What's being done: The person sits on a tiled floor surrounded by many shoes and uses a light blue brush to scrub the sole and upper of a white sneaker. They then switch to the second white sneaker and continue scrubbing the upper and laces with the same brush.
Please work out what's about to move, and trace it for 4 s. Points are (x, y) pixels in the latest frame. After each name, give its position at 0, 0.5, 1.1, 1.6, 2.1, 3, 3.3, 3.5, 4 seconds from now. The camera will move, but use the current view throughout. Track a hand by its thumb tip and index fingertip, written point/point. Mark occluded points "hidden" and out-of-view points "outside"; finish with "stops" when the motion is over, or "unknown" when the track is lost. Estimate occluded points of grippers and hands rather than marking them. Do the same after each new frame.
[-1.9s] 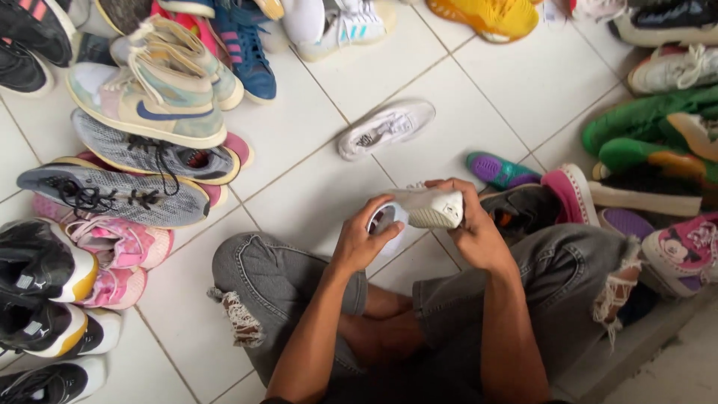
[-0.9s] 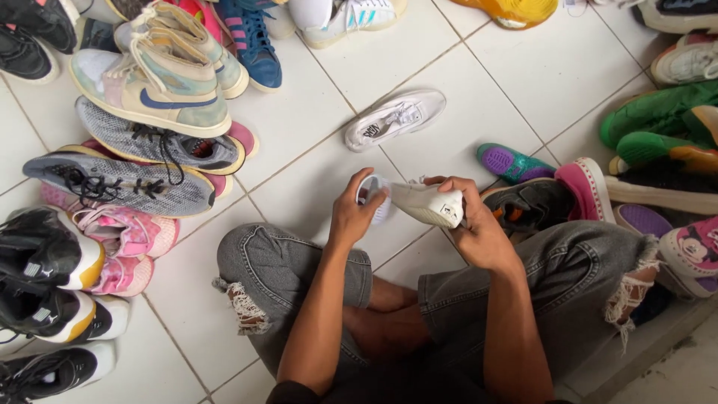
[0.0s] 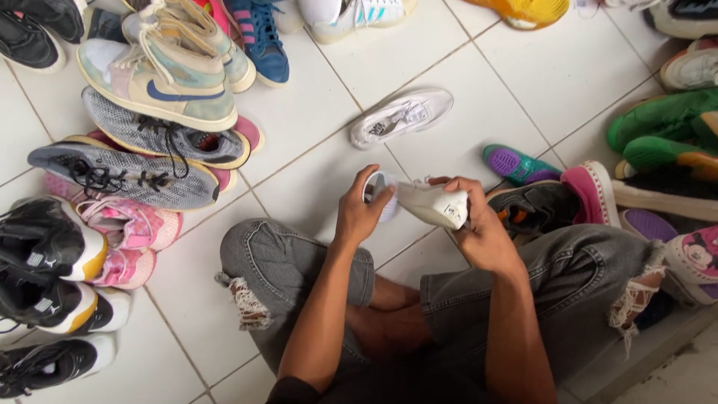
light blue scrub brush: (381, 193) (388, 195) (397, 195) (395, 192) (412, 205) (409, 207) (411, 210) (418, 205) (394, 189)
white canvas sneaker: (432, 203) (434, 202) (439, 196) (438, 194) (442, 198) (436, 193) (428, 189) (438, 193) (437, 186)
left hand: (393, 189)/(379, 167) (401, 190)/(384, 164) (409, 196)/(387, 166) (406, 189)/(382, 167) (430, 217)/(401, 176) (433, 218)/(413, 174) (433, 225)/(435, 183) (436, 219)/(433, 172) (408, 195)/(387, 164)
right hand: (457, 228)/(444, 184) (450, 227)/(445, 182) (444, 219)/(457, 175) (443, 212)/(461, 173) (434, 220)/(450, 178) (423, 221)/(439, 171) (425, 224)/(430, 176) (424, 224)/(432, 177) (423, 211)/(460, 173)

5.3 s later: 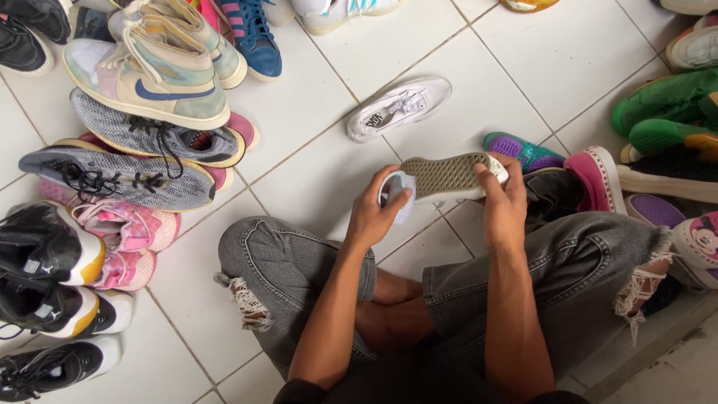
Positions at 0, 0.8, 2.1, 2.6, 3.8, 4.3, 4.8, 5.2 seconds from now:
light blue scrub brush: (398, 194) (402, 189) (412, 188) (384, 188) (426, 208) (397, 184) (409, 196) (406, 193)
white canvas sneaker: (447, 177) (444, 185) (444, 186) (435, 187) (413, 178) (430, 189) (441, 197) (440, 192)
left hand: (411, 192)/(398, 166) (415, 189)/(397, 161) (426, 191)/(404, 160) (392, 176)/(370, 163) (447, 225)/(429, 176) (410, 183)/(391, 147) (427, 206)/(412, 167) (420, 201)/(406, 162)
right hand: (485, 166)/(488, 158) (486, 169)/(474, 167) (483, 171)/(464, 165) (482, 171)/(475, 171) (412, 206)/(437, 144) (407, 217)/(431, 156) (408, 223)/(429, 162) (405, 216)/(428, 155)

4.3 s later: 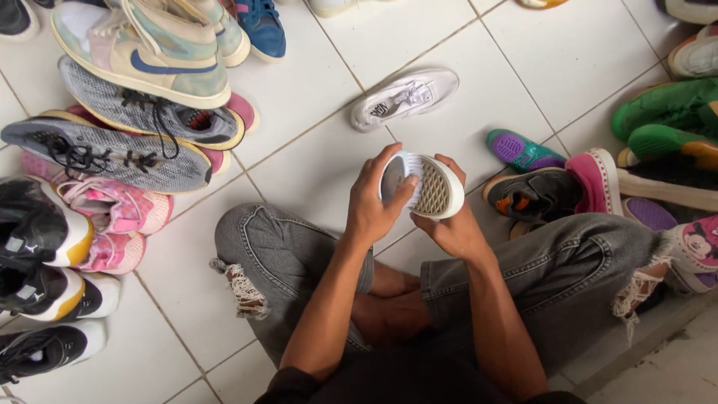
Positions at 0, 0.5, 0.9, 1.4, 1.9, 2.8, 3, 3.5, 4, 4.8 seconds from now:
light blue scrub brush: (402, 180) (414, 193) (412, 189) (410, 193) (418, 206) (383, 175) (406, 202) (377, 193) (365, 184) (346, 179)
white canvas sneaker: (433, 186) (442, 195) (443, 190) (439, 192) (419, 174) (423, 190) (435, 203) (420, 202) (413, 199) (437, 167)
left hand: (415, 180)/(398, 142) (432, 203)/(419, 163) (426, 199)/(414, 159) (424, 205)/(412, 162) (435, 217)/(422, 176) (395, 171)/(375, 141) (427, 213)/(417, 169) (392, 196)/(386, 158) (382, 180)/(368, 154) (357, 175)/(342, 151)
right hand: (409, 214)/(436, 154) (409, 219)/(433, 159) (407, 212)/(433, 153) (406, 214)/(431, 155) (405, 213)/(429, 153) (408, 216)/(428, 155) (411, 221)/(415, 168) (420, 222)/(408, 174) (419, 223)/(407, 177) (435, 200)/(412, 175)

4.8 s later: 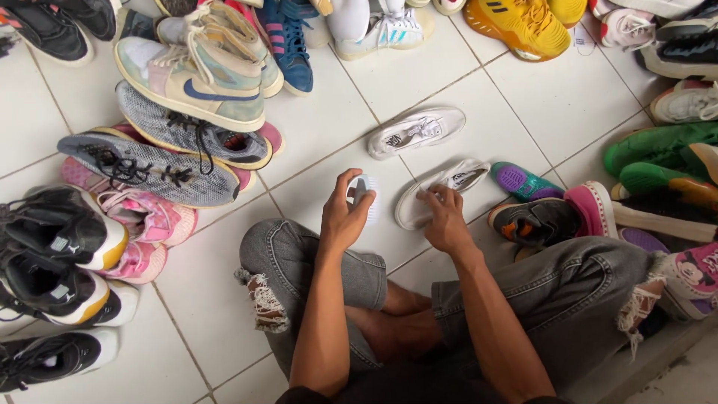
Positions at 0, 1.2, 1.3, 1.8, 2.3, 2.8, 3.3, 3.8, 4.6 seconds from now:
light blue scrub brush: (362, 196) (358, 225) (362, 221) (351, 243) (306, 266) (314, 240) (343, 214) (343, 218) (344, 237)
white canvas sneaker: (444, 191) (435, 183) (438, 185) (442, 175) (431, 185) stops
white canvas sneaker: (416, 131) (416, 131) (416, 131) (416, 131) (414, 133) (378, 166) (350, 188) (350, 198) (350, 209)
left hand: (373, 193)/(359, 171) (372, 231)/(348, 203) (378, 228)/(356, 200) (363, 233)/(339, 209) (306, 256)/(298, 244) (322, 237)/(298, 223) (353, 230)/(339, 196) (349, 235)/(336, 208) (357, 257)/(339, 223)
right hand: (441, 223)/(420, 198) (398, 203)/(408, 185) (401, 205)/(409, 188) (404, 199)/(411, 182) (360, 159)/(373, 142) (377, 218)/(380, 203) (372, 231)/(371, 225) (376, 228)/(373, 222) (374, 225)/(369, 221)

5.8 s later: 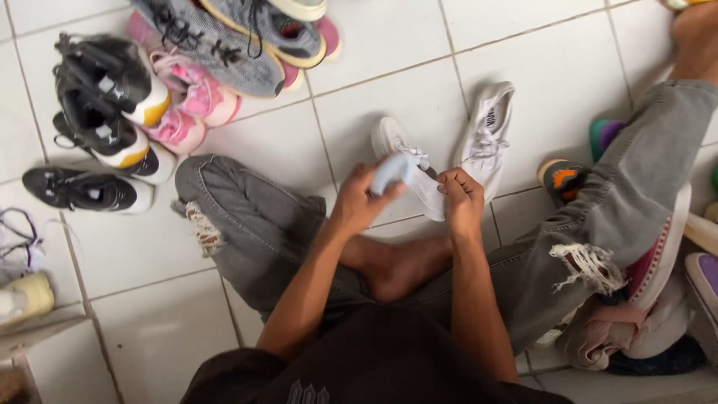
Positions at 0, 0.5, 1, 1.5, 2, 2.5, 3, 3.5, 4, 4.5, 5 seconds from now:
light blue scrub brush: (392, 174) (424, 190) (393, 162) (413, 178) (408, 175) (389, 162) (389, 164) (381, 159) (359, 126) (392, 123) (411, 133)
white canvas sneaker: (409, 166) (409, 156) (415, 169) (412, 159) (408, 147) (404, 133) (403, 128) (407, 119) (408, 135) (415, 111) (429, 118)
left hand: (405, 187)/(387, 167) (437, 208)/(430, 170) (403, 174)/(387, 145) (427, 194)/(408, 167) (420, 191)/(402, 155) (402, 174)/(383, 144) (398, 177)/(382, 153) (383, 157)/(374, 139) (362, 133)/(344, 100) (402, 137)/(382, 95) (422, 149)/(404, 102)
right hand: (441, 187)/(436, 186) (448, 179)/(443, 180) (442, 184)/(436, 181) (451, 175)/(440, 176) (439, 192)/(436, 146) (413, 192)/(428, 139) (417, 196)/(436, 136) (405, 172)/(407, 141) (406, 133)/(423, 114) (426, 112)/(438, 95) (443, 132)/(464, 121)

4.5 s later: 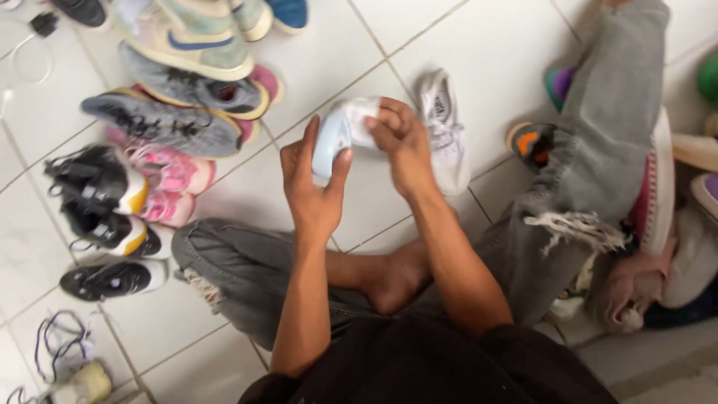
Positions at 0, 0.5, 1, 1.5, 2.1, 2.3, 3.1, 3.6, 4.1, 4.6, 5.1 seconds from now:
light blue scrub brush: (332, 144) (353, 147) (362, 157) (375, 175) (350, 157) (344, 147) (352, 165) (337, 171) (383, 166) (330, 182) (320, 185)
white canvas sneaker: (363, 121) (378, 123) (386, 127) (386, 127) (379, 136) (384, 138) (395, 143) (387, 155) (392, 161) (379, 167) (365, 162)
left hand: (347, 153)/(312, 122) (370, 157)/(334, 122) (376, 168)/(342, 133) (389, 186)/(361, 150) (363, 159)/(337, 131) (352, 149)/(326, 123) (363, 166)/(341, 156) (348, 172)/(329, 162) (397, 175)/(375, 144) (336, 177)/(323, 175) (325, 180)/(316, 179)
right hand: (367, 121)/(375, 101) (390, 133)/(408, 115) (404, 135)/(428, 127) (412, 132)/(436, 129) (393, 145)/(417, 132) (400, 147)/(421, 134) (421, 119)/(425, 126) (420, 137)/(419, 133) (410, 156)/(419, 156) (410, 149)/(431, 181) (382, 165)/(397, 162)

